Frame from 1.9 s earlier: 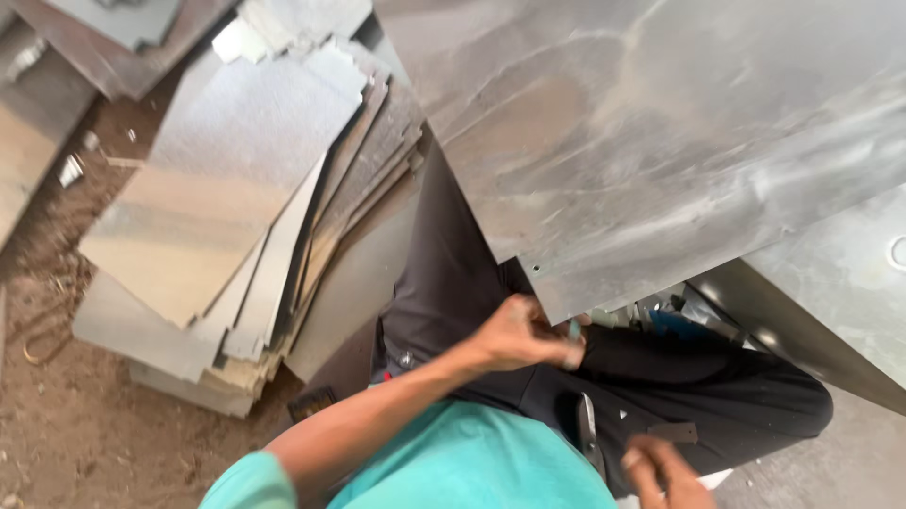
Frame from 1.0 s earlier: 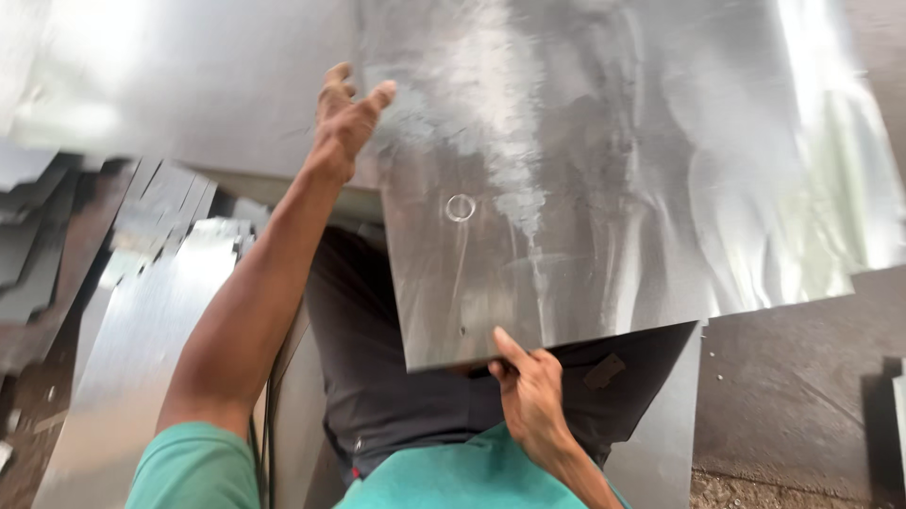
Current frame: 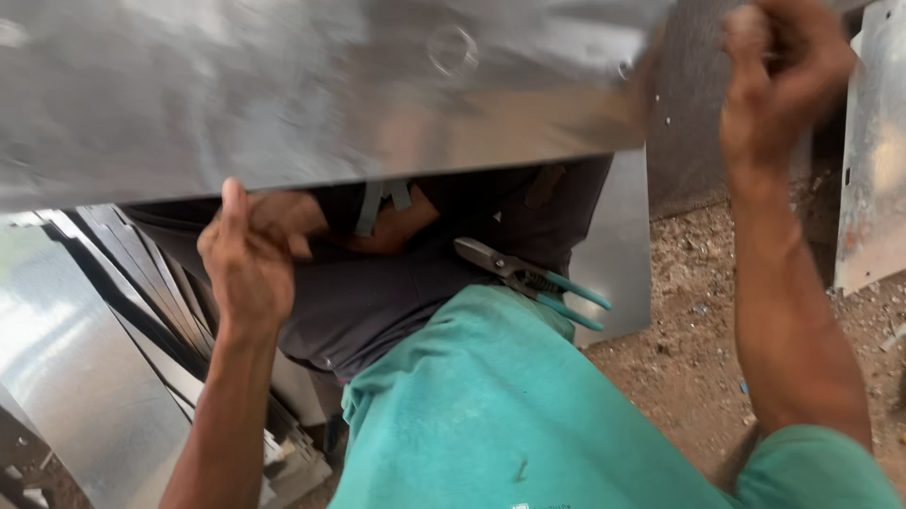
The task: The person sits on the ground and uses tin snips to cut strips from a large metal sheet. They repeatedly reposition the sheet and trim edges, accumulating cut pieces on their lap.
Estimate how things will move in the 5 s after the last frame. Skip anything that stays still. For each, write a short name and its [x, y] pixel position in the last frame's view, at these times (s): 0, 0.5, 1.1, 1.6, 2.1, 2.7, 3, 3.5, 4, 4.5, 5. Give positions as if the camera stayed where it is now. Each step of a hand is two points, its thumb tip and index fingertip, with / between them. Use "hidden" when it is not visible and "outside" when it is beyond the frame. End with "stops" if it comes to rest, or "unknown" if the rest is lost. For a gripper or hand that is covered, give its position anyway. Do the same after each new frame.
large metal sheet: [340, 85] [371, 130] [371, 130] [371, 130] [371, 130] [371, 130] [388, 156] [346, 234] [367, 238] [344, 242] [394, 161]
tin snips with teal handles: [527, 279] [527, 279] [527, 279] [527, 279] [527, 279] [527, 279] [533, 289] [533, 265] [475, 257] [505, 240] [533, 233]
small notched metal marking gauge: [545, 184] [610, 215] [525, 194] [626, 174] [553, 194] [592, 182] [561, 188] [514, 197] stops
left hand: [259, 204]/[288, 232] [476, 139]/[554, 96] [462, 166]/[539, 109] [471, 160]/[539, 112] [480, 170]/[543, 109] [490, 190]/[540, 131] [507, 154]/[519, 145] [321, 300]/[317, 282] [415, 298]/[428, 291] [363, 276]/[371, 267] [491, 159]/[493, 146]
right hand: [689, 59]/[684, 78] [584, 204]/[591, 194] [542, 148]/[553, 138] [621, 185]/[629, 167] [537, 170]/[550, 154] [587, 189]/[598, 167] [591, 335]/[593, 301] [608, 305]/[581, 283] [574, 283]/[543, 264] [566, 282]/[555, 273] [530, 309]/[506, 275]

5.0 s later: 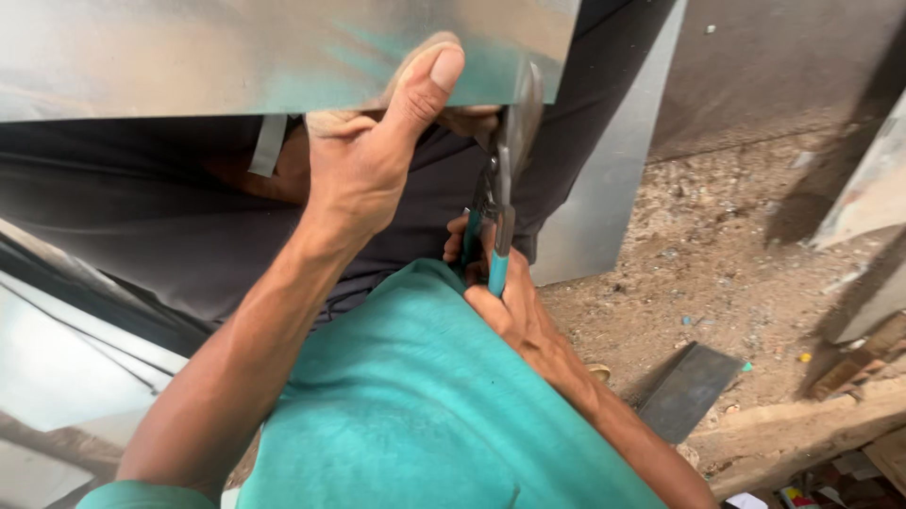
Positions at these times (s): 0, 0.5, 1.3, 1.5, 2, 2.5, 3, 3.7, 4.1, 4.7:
large metal sheet: [283, 54] [298, 77] [309, 39] [297, 29] outside outside [319, 32] [368, 7] [354, 18] [305, 18]
tin snips with teal handles: [501, 184] [501, 178] [533, 105] [539, 78] [524, 122] [508, 126] [565, 233] [372, 222] [347, 219] [492, 204]
left hand: [447, 80]/[455, 49] [436, 104]/[440, 81] [462, 122]/[473, 109] [429, 120]/[436, 93] [531, 11]/[530, 7] [536, 11]/outside [310, 118]/[314, 97] [314, 200]/[262, 149] [306, 222]/[273, 154] [409, 163]/[368, 84]
right hand: [481, 287]/[458, 231] [471, 267]/[453, 240] [475, 208]/[468, 191] [509, 175]/[512, 165] [450, 239]/[429, 192] [437, 225]/[420, 207] [582, 281]/[568, 239] [535, 226]/[505, 196] [512, 208]/[508, 204] [549, 254]/[551, 238]

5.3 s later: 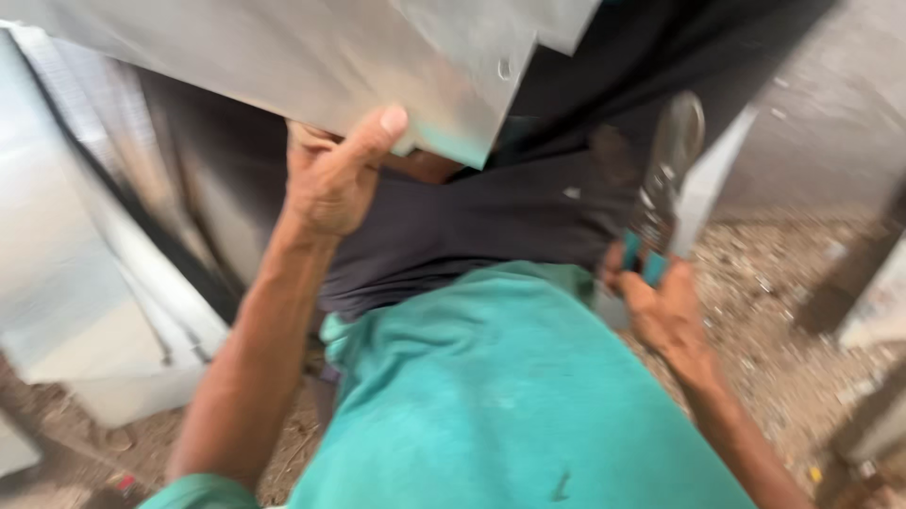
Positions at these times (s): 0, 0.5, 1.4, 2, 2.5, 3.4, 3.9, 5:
large metal sheet: [354, 57] [438, 17] [492, 44] [461, 53] [430, 47] [383, 21] [391, 14] outside
tin snips with teal handles: [658, 205] [626, 173] [619, 177] [607, 159] [604, 158] [627, 156] [648, 211] [527, 172]
left hand: [418, 100]/[425, 80] [639, 62]/[651, 67] [492, 47]/[512, 51] [494, 63]/[505, 58] [478, 60]/[490, 54] [644, 52]/[638, 46] [699, 52]/[662, 79] outside
right hand: [622, 274]/[608, 265] [580, 259]/[567, 228] [635, 278]/[603, 237] [650, 244]/[624, 226] [650, 228]/[640, 234] [578, 229]/[590, 211] [609, 275]/[604, 266] [586, 236]/[559, 198]

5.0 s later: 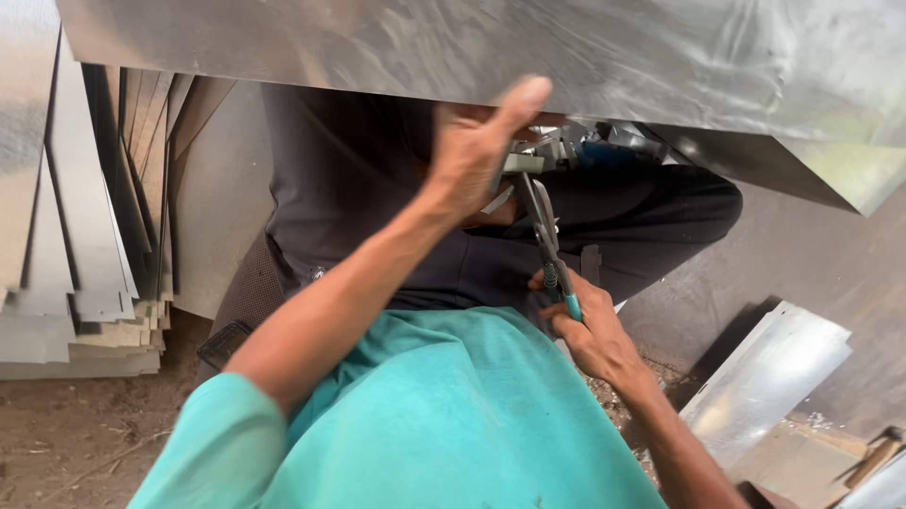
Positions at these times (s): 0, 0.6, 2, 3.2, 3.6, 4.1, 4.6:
large metal sheet: [481, 54] [419, 77] [426, 78] outside [517, 45] [511, 65] [518, 48]
tin snips with teal handles: [551, 254] [556, 202] [561, 314] [606, 325] stops
small notched metal marking gauge: [590, 263] [590, 263] [590, 263] [590, 263] [613, 266] [690, 194] [570, 317]
left hand: [535, 87]/[536, 92] [454, 116]/[469, 117] [618, 182]/[603, 180] [266, 168]/[274, 159] [569, 189]/[559, 199] [583, 192]/[571, 207] [585, 188]/[568, 205]
right hand: [560, 319]/[541, 282] [584, 271]/[567, 259] [561, 365]/[567, 357] [668, 167]/[662, 180] [606, 254]/[618, 242] [676, 212]/[680, 202] [621, 271]/[608, 254]

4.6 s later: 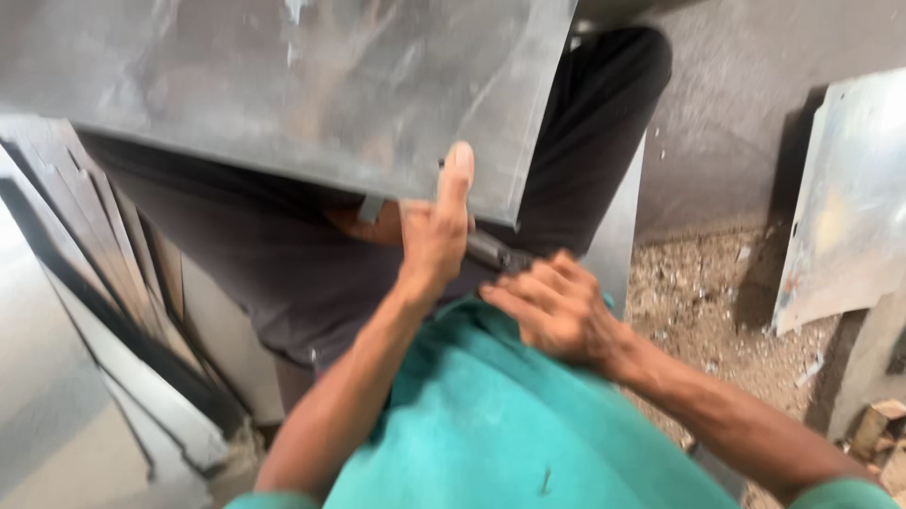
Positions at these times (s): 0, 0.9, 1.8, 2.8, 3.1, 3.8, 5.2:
large metal sheet: [311, 85] [345, 122] [316, 121] [392, 104] [388, 118] [443, 126] [359, 130]
tin snips with teal handles: [512, 262] [512, 262] [512, 262] [604, 248] [579, 228] [556, 283] [415, 240]
small notched metal marking gauge: [493, 287] [523, 181] hidden [555, 196] stops
left hand: [461, 152]/[465, 173] [465, 147]/[476, 164] [460, 157]/[459, 185] [562, 151]/[558, 147] [550, 168]/[540, 156] [349, 192]/[347, 189] [354, 246]/[357, 250]
right hand: [514, 217]/[493, 209] [591, 102]/[564, 102] [534, 130]/[530, 110] [582, 338]/[554, 303] [551, 313]/[533, 285] [578, 313]/[565, 311] [474, 273]/[476, 266]

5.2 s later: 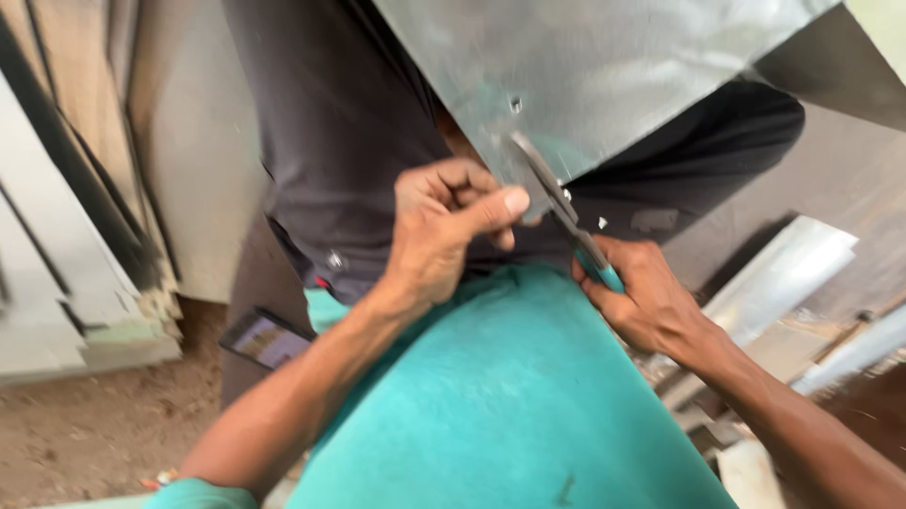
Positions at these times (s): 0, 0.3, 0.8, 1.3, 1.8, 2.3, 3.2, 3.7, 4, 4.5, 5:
large metal sheet: [595, 71] [564, 50] [583, 55] outside [514, 8] [549, 60] [629, 112] [596, 60] [577, 101] outside outside
tin snips with teal handles: [572, 223] [560, 204] [573, 242] [605, 200] [555, 136] [621, 211] [618, 255] [631, 231] [585, 221] [585, 227] [619, 272]
left hand: [515, 199]/[508, 202] [516, 214]/[508, 215] [399, 130]/[386, 104] [425, 107]/[447, 103] [395, 138]/[393, 88] [540, 141]/[524, 127] [667, 211]/[658, 194] [643, 182]/[638, 171] [549, 192]/[547, 171] [619, 157]/[597, 136] [540, 181]/[533, 151]
right hand: [583, 275]/[578, 266] [586, 270]/[577, 266] [593, 291]/[585, 288] [645, 254]/[612, 234] [626, 191]/[605, 180] [608, 289]/[574, 267] [571, 296]/[563, 276] [603, 270]/[597, 262] [591, 279]/[577, 261] [598, 282]/[595, 274] [636, 174]/[606, 133]

